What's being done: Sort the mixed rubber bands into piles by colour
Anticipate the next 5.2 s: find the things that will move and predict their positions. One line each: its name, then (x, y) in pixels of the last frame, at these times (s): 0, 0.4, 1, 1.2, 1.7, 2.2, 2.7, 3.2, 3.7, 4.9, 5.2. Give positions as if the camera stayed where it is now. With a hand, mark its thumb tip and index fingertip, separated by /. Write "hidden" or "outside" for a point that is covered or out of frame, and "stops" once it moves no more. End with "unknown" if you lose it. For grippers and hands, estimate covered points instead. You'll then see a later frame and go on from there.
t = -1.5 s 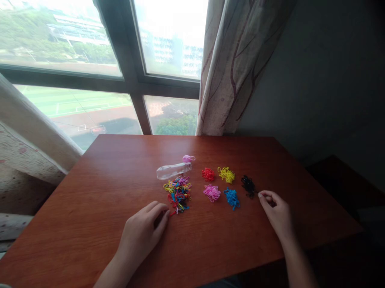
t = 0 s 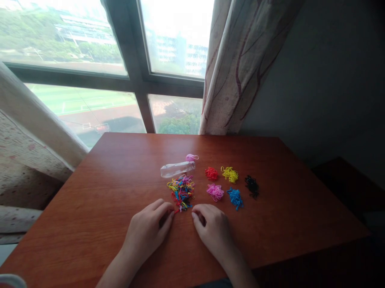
red rubber band: (177, 211) (177, 211) (177, 210) (176, 210) (176, 208) (207, 172) (209, 169) hidden hidden hidden hidden
pink rubber band: hidden hidden hidden hidden hidden hidden hidden (175, 208) (178, 211) (182, 213) (183, 215)
left hand: (172, 213)/(173, 215) (173, 213)/(174, 214) (172, 213)/(172, 214) (172, 212)/(171, 215) (172, 211)/(172, 213) (203, 175)/(202, 177) (205, 168)/(205, 171) (172, 205)/(173, 206) (175, 214)/(177, 214) (176, 216)/(180, 215) (176, 217)/(182, 217)
right hand: (197, 214)/(193, 217) (196, 214)/(192, 217) (197, 214)/(192, 215) (197, 214)/(192, 216) (196, 214)/(192, 216) (197, 213)/(192, 215) (196, 214)/(192, 215) (196, 214)/(192, 216) (197, 212)/(191, 214) (190, 217)/(185, 214) (189, 218)/(184, 217)

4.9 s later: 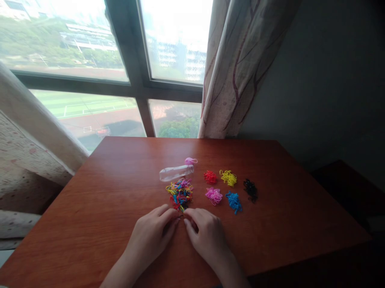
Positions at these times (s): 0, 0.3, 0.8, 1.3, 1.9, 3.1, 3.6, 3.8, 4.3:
pink rubber band: (181, 217) (181, 219) (179, 217) (178, 216) (178, 216) (176, 218) (176, 219) (177, 219) (206, 205)
black rubber band: (183, 217) (183, 219) (185, 217) (252, 198) (253, 199) (258, 195) hidden hidden hidden
left hand: (175, 220)/(179, 219) (175, 221)/(181, 222) (175, 218)/(177, 219) (174, 217)/(177, 220) (174, 219)/(176, 221) (173, 219)/(175, 223) (173, 219)/(175, 223) (174, 219)/(175, 222) (202, 204)/(202, 206)
right hand: (189, 221)/(184, 218) (188, 222)/(183, 221) (193, 221)/(189, 226) (255, 198)/(255, 198) (257, 200)/(256, 199) (262, 195)/(261, 194) (242, 207)/(239, 206) (213, 219)/(207, 219) (202, 226)/(196, 229)

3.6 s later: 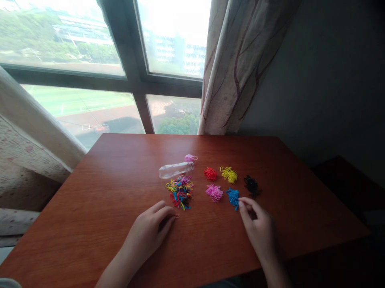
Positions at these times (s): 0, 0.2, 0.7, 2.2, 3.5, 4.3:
pink rubber band: (176, 216) (178, 216) (206, 202) hidden hidden hidden
blue rubber band: (188, 208) (188, 208) hidden (188, 208) (193, 211) (233, 202)
left hand: (173, 217)/(175, 220) (174, 217)/(176, 219) (203, 201)/(202, 203) (175, 213)/(177, 214) stops
right hand: (242, 204)/(239, 202) (213, 216)/(207, 215) (203, 223)/(197, 226) (195, 211)/(192, 211) (202, 212)/(199, 218) (236, 204)/(235, 204)

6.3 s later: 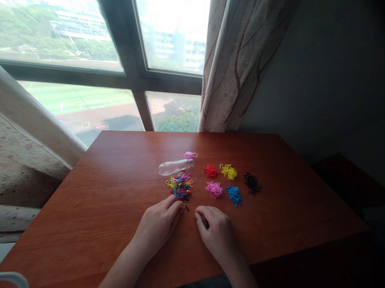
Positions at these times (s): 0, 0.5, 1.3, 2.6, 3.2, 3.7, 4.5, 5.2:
yellow rubber band: (184, 206) (200, 190) hidden hidden hidden hidden hidden hidden
black rubber band: (186, 208) (187, 208) (188, 208) (247, 191) (257, 188) hidden hidden hidden
red rubber band: hidden hidden hidden (177, 201) (177, 201) (177, 201) (177, 200) (190, 189)
left hand: (180, 209)/(181, 211) (197, 191)/(196, 194) (202, 180)/(202, 182) (173, 208)/(175, 210) (173, 206)/(175, 207) (173, 205)/(173, 204) (173, 203)/(174, 204) (188, 188)/(188, 191)
right hand: (200, 214)/(195, 216) (196, 214)/(192, 217) (196, 213)/(189, 212) (247, 196)/(245, 195) (262, 189)/(260, 188) (219, 202)/(216, 204) (202, 208)/(198, 211) (202, 209)/(197, 212)

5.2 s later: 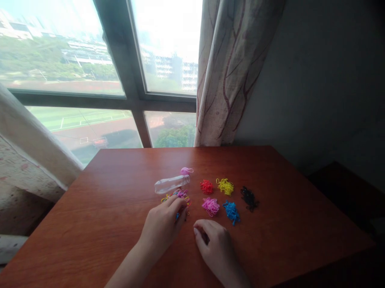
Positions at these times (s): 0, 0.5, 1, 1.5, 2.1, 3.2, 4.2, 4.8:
red rubber band: (187, 208) (209, 183) hidden hidden hidden hidden hidden hidden
black rubber band: hidden hidden hidden hidden (186, 219) (241, 204) hidden hidden
left hand: (185, 207)/(185, 209) (204, 182)/(204, 184) (169, 213)/(171, 215) (168, 216)/(171, 217) (168, 220)/(171, 220) (168, 223)/(172, 224) (166, 220)/(170, 220) (163, 216)/(166, 215)
right hand: (200, 229)/(195, 233) (200, 230)/(195, 233) (199, 229)/(194, 234) (199, 228)/(194, 233) (193, 224)/(189, 223) (245, 211)/(244, 211) (207, 222)/(202, 222) (202, 224)/(197, 226)

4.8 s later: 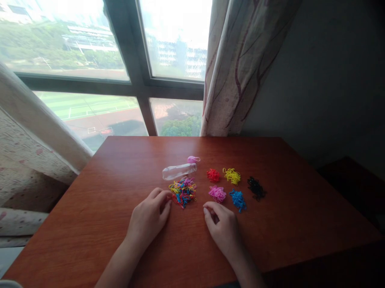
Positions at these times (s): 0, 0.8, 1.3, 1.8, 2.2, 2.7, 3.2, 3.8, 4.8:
red rubber band: (174, 201) (178, 206) (182, 208) (197, 193) (214, 171) hidden hidden hidden hidden
left hand: (170, 200)/(173, 199) (174, 207)/(178, 207) (177, 208)/(181, 210) (190, 194)/(192, 195) (210, 170)/(211, 171) (188, 186)/(188, 187) (170, 202)/(172, 202) (171, 203)/(175, 204) (172, 205)/(176, 204)
right hand: (208, 209)/(203, 210) (208, 210)/(202, 211) (207, 210)/(202, 211) (207, 210)/(202, 211) (208, 211)/(202, 210) (207, 211)/(201, 212) (206, 211)/(201, 212) (205, 210)/(200, 210) (196, 207)/(192, 207)

